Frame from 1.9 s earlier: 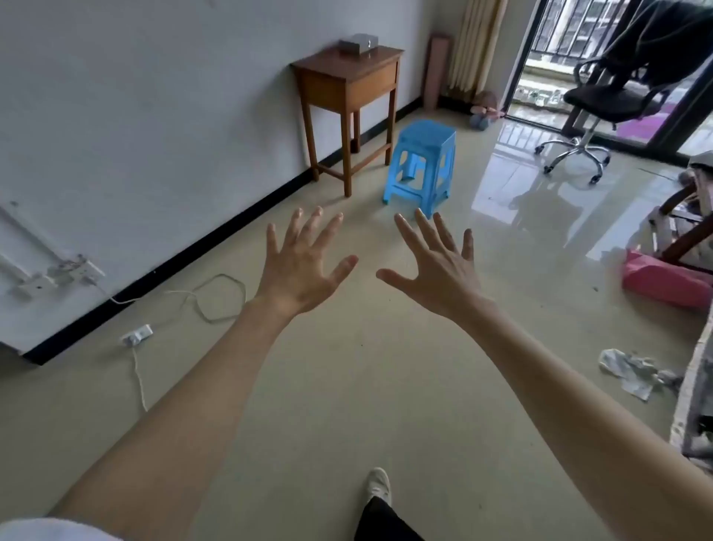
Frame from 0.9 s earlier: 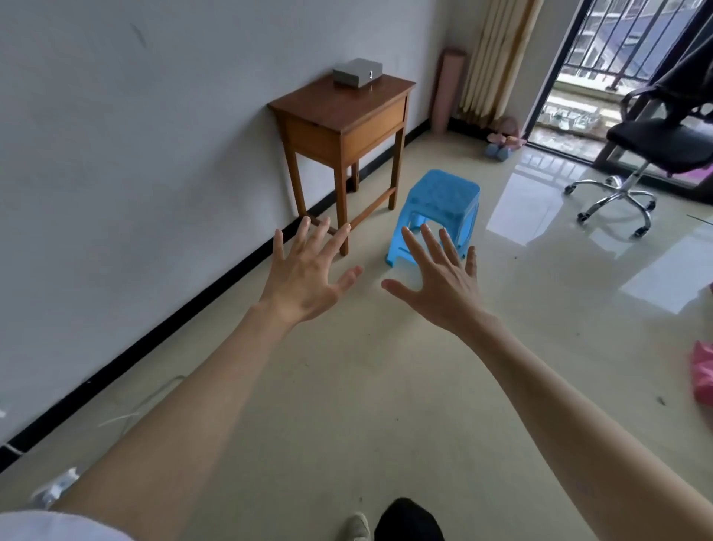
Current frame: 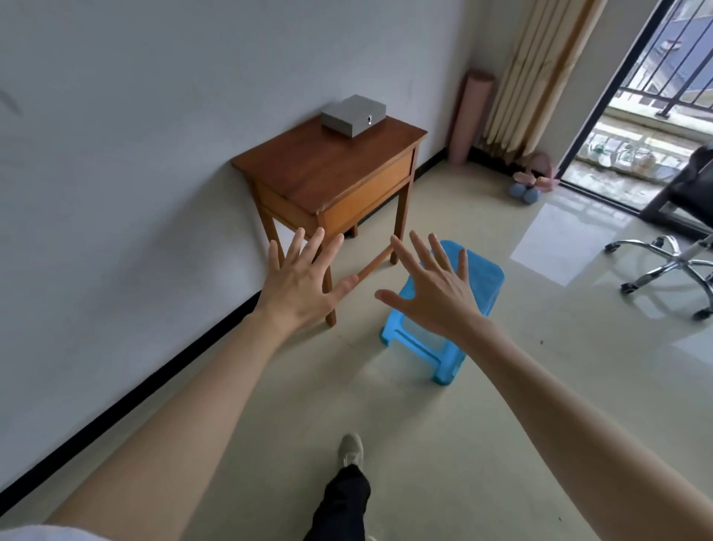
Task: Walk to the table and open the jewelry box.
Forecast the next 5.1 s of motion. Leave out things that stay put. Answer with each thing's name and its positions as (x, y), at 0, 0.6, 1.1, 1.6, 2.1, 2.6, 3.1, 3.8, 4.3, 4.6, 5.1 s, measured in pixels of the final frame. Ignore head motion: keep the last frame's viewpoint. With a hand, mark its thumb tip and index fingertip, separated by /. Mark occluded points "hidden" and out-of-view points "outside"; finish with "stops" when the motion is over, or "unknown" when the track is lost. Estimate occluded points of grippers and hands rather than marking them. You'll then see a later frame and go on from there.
gray jewelry box: (353, 115) (353, 115) (353, 115) (353, 115) (353, 115) (352, 114) (336, 121) (330, 128) (330, 128) (331, 124) (332, 109)
left hand: (355, 275)/(341, 230) (368, 146)/(359, 126) (366, 108)/(359, 93) (349, 91)/(341, 78) (349, 108)/(342, 92) (357, 127)/(328, 115) (347, 127)/(315, 116) (345, 144)/(329, 131) (345, 142)/(330, 129) (339, 131)/(313, 123) (324, 103)/(302, 106)
right hand: (375, 289)/(393, 230) (381, 157)/(394, 123) (377, 113)/(386, 87) (359, 95)/(365, 74) (363, 102)/(369, 86) (367, 106)/(375, 99) (354, 114)/(357, 110) (354, 126)/(353, 112) (354, 124)/(354, 115) (354, 124)/(357, 120) (348, 94)/(351, 95)

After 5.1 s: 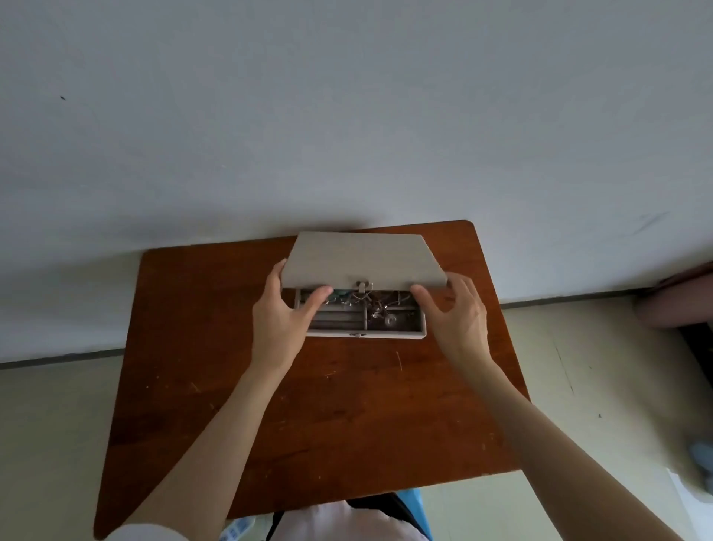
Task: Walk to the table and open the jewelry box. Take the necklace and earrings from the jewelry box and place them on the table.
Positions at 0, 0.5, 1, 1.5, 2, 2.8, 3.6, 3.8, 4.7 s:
gray jewelry box: (362, 284) (363, 256) (362, 258) (361, 266) (357, 275) stops
blue feather earring: hidden (328, 297) (328, 297) (328, 297) (328, 297) (321, 299) (329, 292) (320, 270) (336, 248)
blue feather earring: hidden (336, 270) (336, 270) (336, 270) (336, 270) (331, 273) (353, 269) (351, 252) hidden
left hand: (328, 288)/(288, 256) (306, 210)/(292, 183) (306, 221)/(291, 193) (310, 240)/(283, 196) (303, 246)/(272, 209) (340, 320)/(326, 286) (328, 309)/(326, 297) (322, 294)/(321, 282) (357, 257)/(349, 245)
right hand: (413, 285)/(437, 270) (423, 208)/(433, 193) (412, 218)/(441, 184) (409, 232)/(438, 199) (390, 240)/(417, 206) (338, 290)/(329, 270) (353, 277)/(346, 266) (360, 260)/(357, 256) (366, 259)/(365, 244)

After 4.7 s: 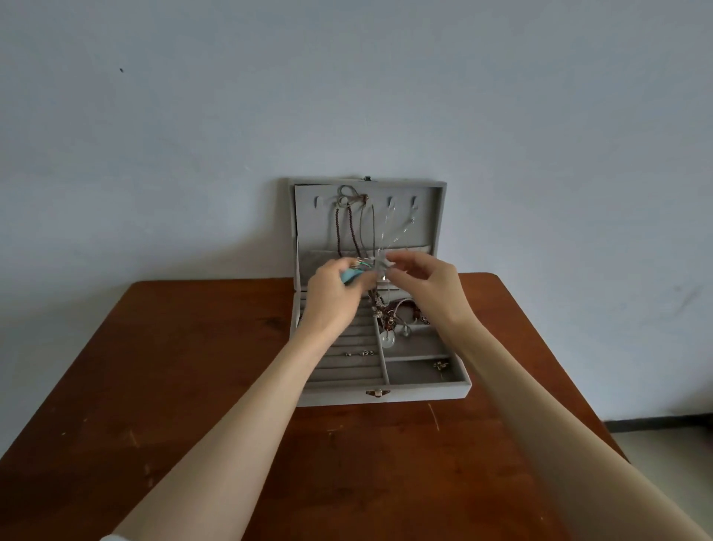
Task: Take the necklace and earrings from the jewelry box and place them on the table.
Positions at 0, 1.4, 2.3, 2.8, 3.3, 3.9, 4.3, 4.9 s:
blue feather earring: (350, 274) (329, 295) (334, 306) (341, 295) (330, 296) (325, 378) (329, 430) (325, 413)
blue feather earring: hidden (352, 272) (360, 302) (366, 287) (356, 278) (372, 359) (391, 434) (415, 468)
left hand: (376, 265)/(367, 259) (343, 259)/(355, 260) (370, 271)/(369, 280) (360, 259)/(358, 258) (358, 251)/(358, 254) (381, 364)/(385, 354) (361, 444)/(372, 399) (319, 460)/(340, 399)
right hand: (387, 269)/(384, 257) (377, 271)/(377, 252) (374, 267)/(370, 261) (372, 270)/(367, 265) (375, 269)/(361, 294) (370, 360)/(365, 369) (417, 383)/(410, 402) (384, 400)/(381, 421)

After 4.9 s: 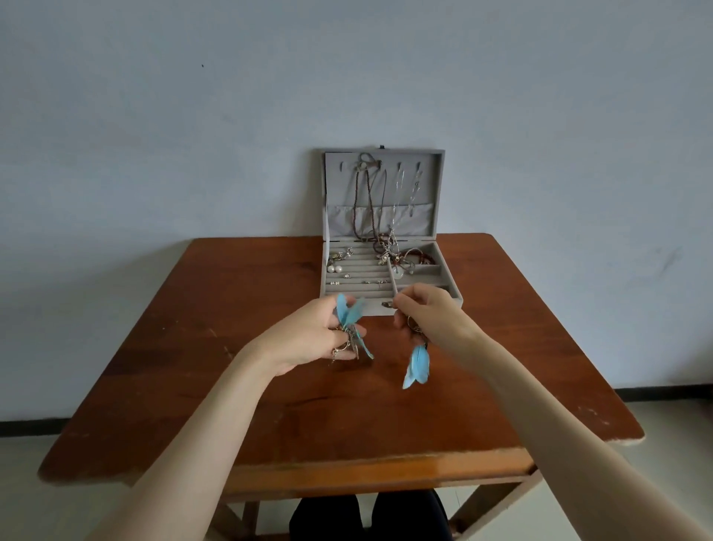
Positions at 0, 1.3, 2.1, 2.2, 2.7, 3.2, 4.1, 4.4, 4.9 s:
blue feather earring: (350, 321) (368, 335) (311, 303) (315, 309) (234, 310) (231, 269) (234, 260) stops
blue feather earring: (418, 357) (404, 343) (395, 343) (395, 334) (295, 294) (291, 273) (286, 264) stops
left hand: (348, 336)/(362, 302) (347, 283)/(345, 276) (314, 274)/(323, 268) (303, 277)/(310, 271) (238, 266)/(241, 266) (250, 238)/(254, 241) (252, 222)/(257, 221) (294, 203)/(305, 202) (364, 185)/(364, 192)
right hand: (394, 298)/(392, 309) (353, 298)/(360, 309) (389, 301)/(354, 279) (387, 308)/(352, 278) (283, 251)/(264, 267) (273, 239)/(273, 243) (289, 226)/(288, 231) (345, 212)/(340, 218) (374, 178)/(370, 179)

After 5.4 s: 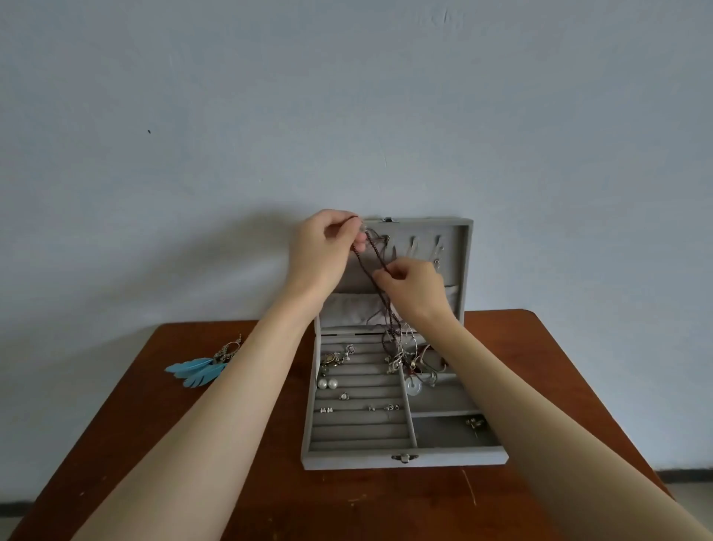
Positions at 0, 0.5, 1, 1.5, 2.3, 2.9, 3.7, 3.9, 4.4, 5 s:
dark red beaded necklace: (373, 268) (354, 295) (344, 402) (243, 464) (192, 433) (206, 441) stops
thin cord necklace with round white pendant: (393, 312) (393, 312) (393, 312) (393, 312) (393, 312) (393, 312) (395, 279) (412, 265) (423, 282) (440, 298)
left hand: (353, 220)/(364, 220) (254, 208)/(267, 211) (252, 367)/(261, 351) (135, 409)/(148, 401) (112, 412)/(117, 399) (239, 368)/(250, 351) (385, 251)/(389, 252) (387, 226)/(396, 227) (403, 240)/(406, 246) (397, 193)/(412, 224)
right hand: (379, 268)/(380, 286) (437, 299)/(438, 325) (435, 326)/(442, 355) (360, 386)/(355, 393) (289, 385)/(291, 375) (353, 346)/(347, 338) (398, 270)/(395, 272) (415, 250)/(410, 253) (419, 248)/(414, 255) (442, 304)/(429, 308)

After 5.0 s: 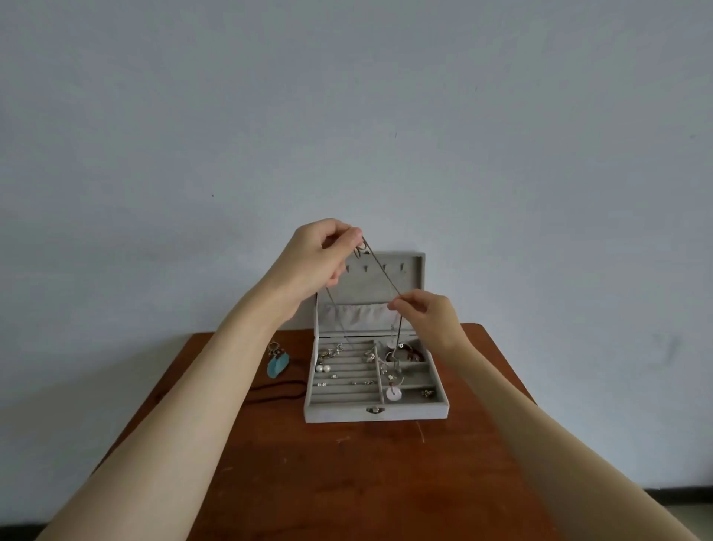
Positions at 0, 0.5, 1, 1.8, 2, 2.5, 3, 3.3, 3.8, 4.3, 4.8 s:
thin cord necklace with round white pendant: (390, 292) (373, 295) (364, 335) (375, 337) (375, 350) (377, 352) (371, 346) (350, 336) (336, 320) (247, 348) (205, 417)
left hand: (359, 231)/(366, 245) (332, 250)/(338, 262) (347, 300)/(348, 309) (372, 338)/(372, 337) (368, 339)/(376, 337) (380, 349)/(382, 354) (376, 346)/(374, 345) (352, 331)/(370, 325) (310, 259)/(335, 253) (154, 305)/(158, 286) (130, 416)/(126, 403)
right hand: (396, 301)/(389, 305) (397, 319)/(394, 321) (394, 327)/(384, 323) (396, 317)/(388, 311) (397, 316)/(389, 310) (402, 312)/(393, 305) (406, 316)/(396, 310) (404, 319)/(394, 315) (352, 352)/(364, 373) (329, 382)/(329, 400) (270, 392)/(271, 392)

